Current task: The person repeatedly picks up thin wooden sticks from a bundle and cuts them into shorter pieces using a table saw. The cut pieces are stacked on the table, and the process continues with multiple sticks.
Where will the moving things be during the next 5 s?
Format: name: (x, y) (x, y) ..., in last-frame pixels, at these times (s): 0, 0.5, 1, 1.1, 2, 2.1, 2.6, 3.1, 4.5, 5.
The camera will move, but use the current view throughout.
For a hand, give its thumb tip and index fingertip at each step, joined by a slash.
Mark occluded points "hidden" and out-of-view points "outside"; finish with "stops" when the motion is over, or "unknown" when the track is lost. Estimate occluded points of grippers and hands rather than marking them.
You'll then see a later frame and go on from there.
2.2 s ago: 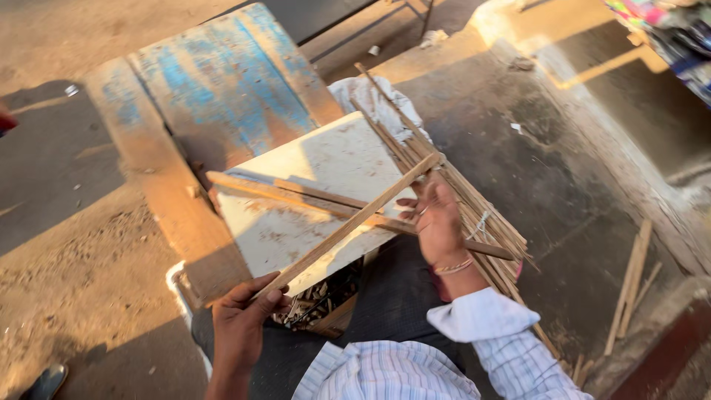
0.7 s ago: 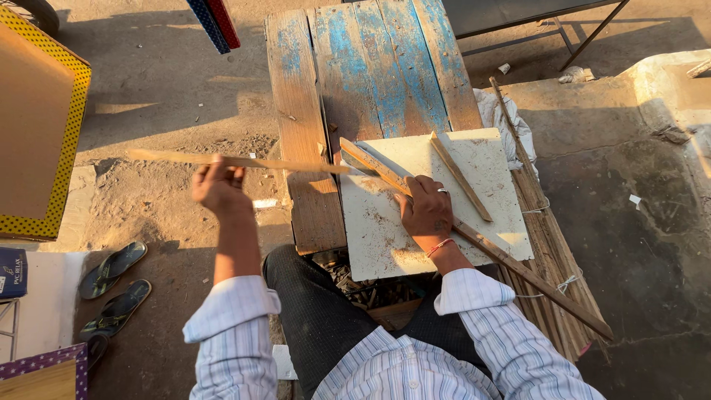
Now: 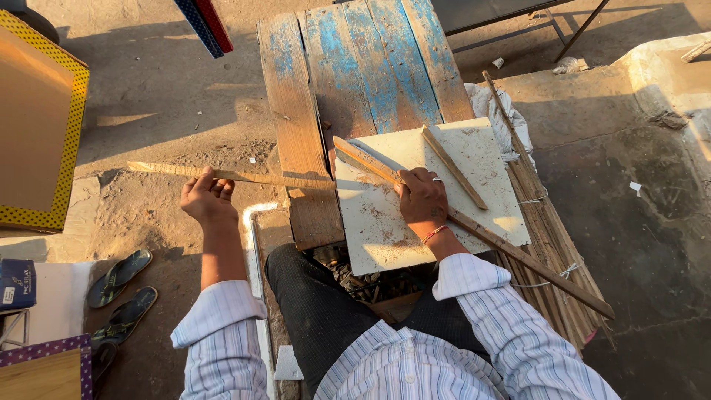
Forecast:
thin wooden stick: (231, 176) (308, 171) (326, 165) (326, 166) (320, 151) (319, 149) (318, 146) (316, 143) (310, 137) (275, 157)
left hand: (206, 169)/(204, 174) (286, 158)/(277, 160) (303, 148)/(281, 140) (306, 152)/(281, 142) (308, 135)/(280, 126) (308, 134)/(276, 127) (307, 134)/(277, 129) (305, 132)/(276, 126) (302, 127)/(273, 121) (289, 162)/(270, 155)
right hand: (400, 187)/(400, 173) (398, 213)/(409, 189) (396, 205)/(407, 189) (396, 204)/(405, 187) (352, 173)/(361, 159) (351, 171)/(359, 159) (351, 169)/(360, 157) (349, 166)/(358, 154) (346, 162)/(356, 150) (356, 167)/(363, 150)

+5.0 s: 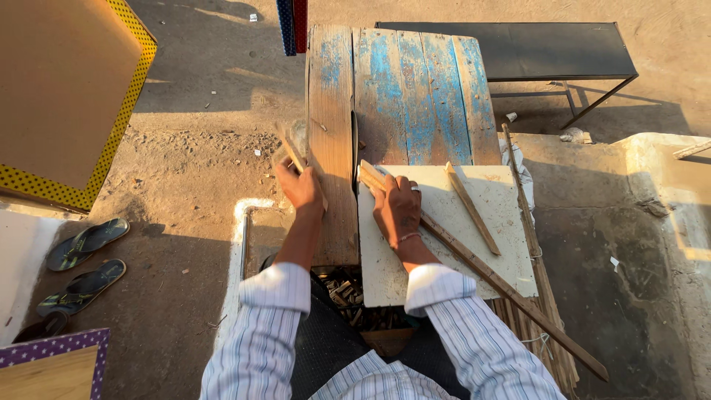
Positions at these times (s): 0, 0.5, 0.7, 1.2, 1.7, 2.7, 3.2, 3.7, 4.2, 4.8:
thin wooden stick: (298, 162) (299, 185) (301, 189) (295, 193) (296, 194) (303, 191) stops
short cut wooden piece: (373, 178) (412, 214) (391, 215) (390, 211) (388, 208) (373, 187) (373, 184) (372, 183) (372, 187) (371, 178)
white sliding board with wooden guide strips: (444, 231) (457, 256) (457, 256) (459, 258) (456, 257) (447, 243) (447, 240) (448, 238) (448, 244) (447, 234)
left hand: (311, 171)/(293, 159) (312, 198)/(294, 185) (312, 199)/(295, 186) (305, 202)/(289, 189) (305, 200)/(289, 189) (314, 195)/(300, 190) stops
right hand: (378, 192)/(388, 177) (410, 210)/(429, 184) (406, 225)/(411, 220) (376, 222)/(392, 201) (378, 217)/(387, 199) (374, 196)/(383, 183) (374, 194)/(383, 181) (375, 193)/(383, 181) (376, 196)/(385, 184) (375, 188)/(385, 179)

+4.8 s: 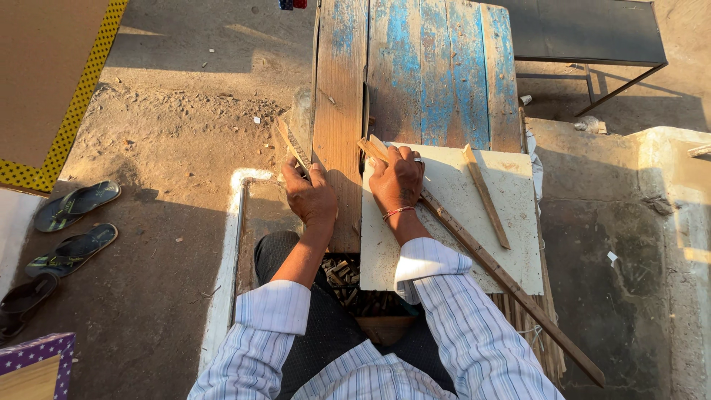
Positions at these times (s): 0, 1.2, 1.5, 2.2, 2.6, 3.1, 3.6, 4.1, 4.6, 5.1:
thin wooden stick: (300, 158) (285, 145) (277, 130) (404, 193) (407, 202) (391, 192) (397, 202) (398, 197) (398, 190) (400, 184)
short cut wooden piece: (373, 151) (384, 160) (430, 181) (468, 212) stops
white sliding board with wooden guide strips: (450, 218) (454, 223) (458, 236) (458, 236) (458, 236) (458, 236) (457, 237) (454, 234) (451, 229) (451, 222)
left hand: (314, 167)/(299, 159) (296, 142)/(281, 137) (288, 123)/(275, 129) (378, 211)/(381, 197) (322, 176)/(310, 158) (326, 189)/(317, 182) (322, 186)/(312, 186) (324, 185)/(315, 183) (330, 183)/(320, 183) (333, 182)/(323, 184)
right hand: (377, 163)/(388, 154) (387, 170)/(396, 154) (432, 180)/(432, 179) (426, 207)/(428, 178) (428, 229)/(433, 221) (375, 205)/(400, 186) (372, 186)/(384, 173) (375, 180)/(386, 167) (376, 173)/(389, 161) (381, 166)/(391, 156)

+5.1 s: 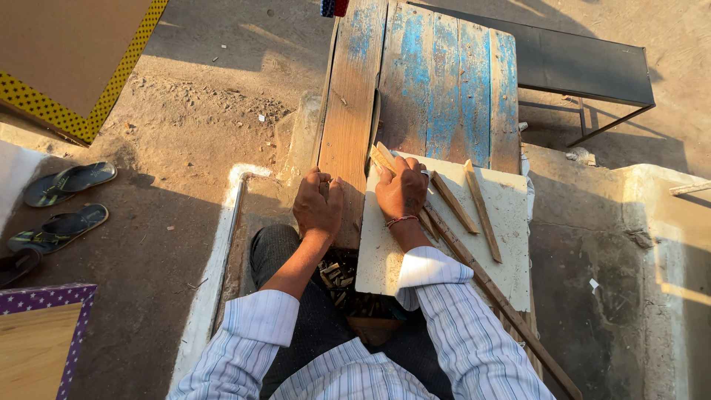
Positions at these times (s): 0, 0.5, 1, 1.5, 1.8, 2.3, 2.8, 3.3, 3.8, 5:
thin wooden stick: (400, 189) (402, 180) (405, 191) (411, 178) (387, 183) (376, 178) (375, 178) (375, 178) (365, 167) (365, 148)
white sliding board with wooden guide strips: (447, 229) (446, 219) (453, 241) (453, 241) (453, 241) (453, 241) (450, 245) (450, 245) (444, 245) (443, 229)
left hand: (336, 180)/(327, 181) (336, 180)/(325, 175) (342, 185)/(335, 188) (347, 188)/(342, 195) (342, 187)/(338, 190) (335, 190)/(331, 192) (335, 191)/(331, 194) (335, 190)/(330, 193) (339, 155)/(342, 130) (346, 141)/(344, 122)
right hand: (383, 170)/(394, 161) (386, 160)/(397, 152) (405, 190)/(410, 178) (437, 188)/(456, 176) (410, 216)/(427, 207) (375, 187)/(392, 177) (376, 187)/(389, 181) (377, 189)/(388, 183) (375, 185)/(384, 177) (377, 170)/(386, 161)

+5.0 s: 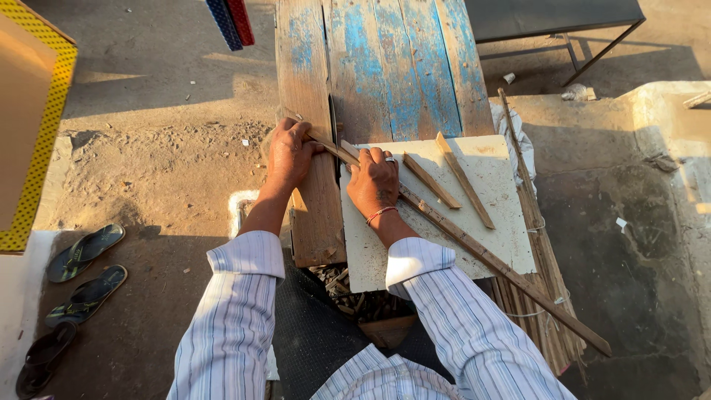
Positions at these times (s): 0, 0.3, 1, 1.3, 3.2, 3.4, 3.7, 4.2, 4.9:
thin wooden stick: (336, 150) (352, 155) (423, 195) (430, 204) stops
thin wooden stick: hidden hidden hidden hidden hidden hidden hidden (554, 392) (437, 230)
white sliding board with wooden guide strips: (434, 210) (434, 204) (438, 224) stops
left hand: (317, 148)/(309, 129) (302, 173)/(297, 167) (330, 286)/(327, 274) (299, 237)/(289, 230) unknown
right hand: (353, 168)/(360, 157) (353, 163)/(362, 148) (422, 220)/(432, 207) (457, 300)/(463, 296) (541, 335)/(550, 327) (542, 332)/(551, 322) (540, 333)/(549, 323) outside (464, 281)/(484, 248)

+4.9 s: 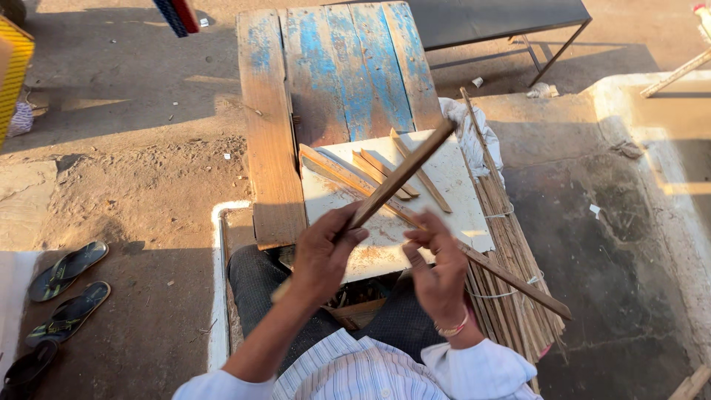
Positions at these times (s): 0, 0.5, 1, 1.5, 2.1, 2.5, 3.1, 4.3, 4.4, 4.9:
thin wooden stick: (378, 198) (297, 203) (303, 194) (295, 162) (296, 168) (301, 172) (312, 175) (288, 167) stops
left hand: (363, 232)/(363, 208) (302, 205)/(306, 198) (236, 174)/(230, 163) (243, 126)/(235, 122) (247, 134)/(235, 134) (262, 145)/(247, 143) (272, 147)/(245, 140) (237, 133)/(222, 128) (236, 134)/(222, 129) (260, 132)/(247, 134)
right hand: (405, 243)/(422, 211) (391, 224)/(392, 206) (379, 226)/(381, 215) (324, 191)/(338, 167) (323, 188)/(331, 174) (328, 191)/(332, 173) (331, 191)/(333, 173) (318, 188)/(324, 170) (317, 187)/(324, 169) (319, 182)/(326, 171)

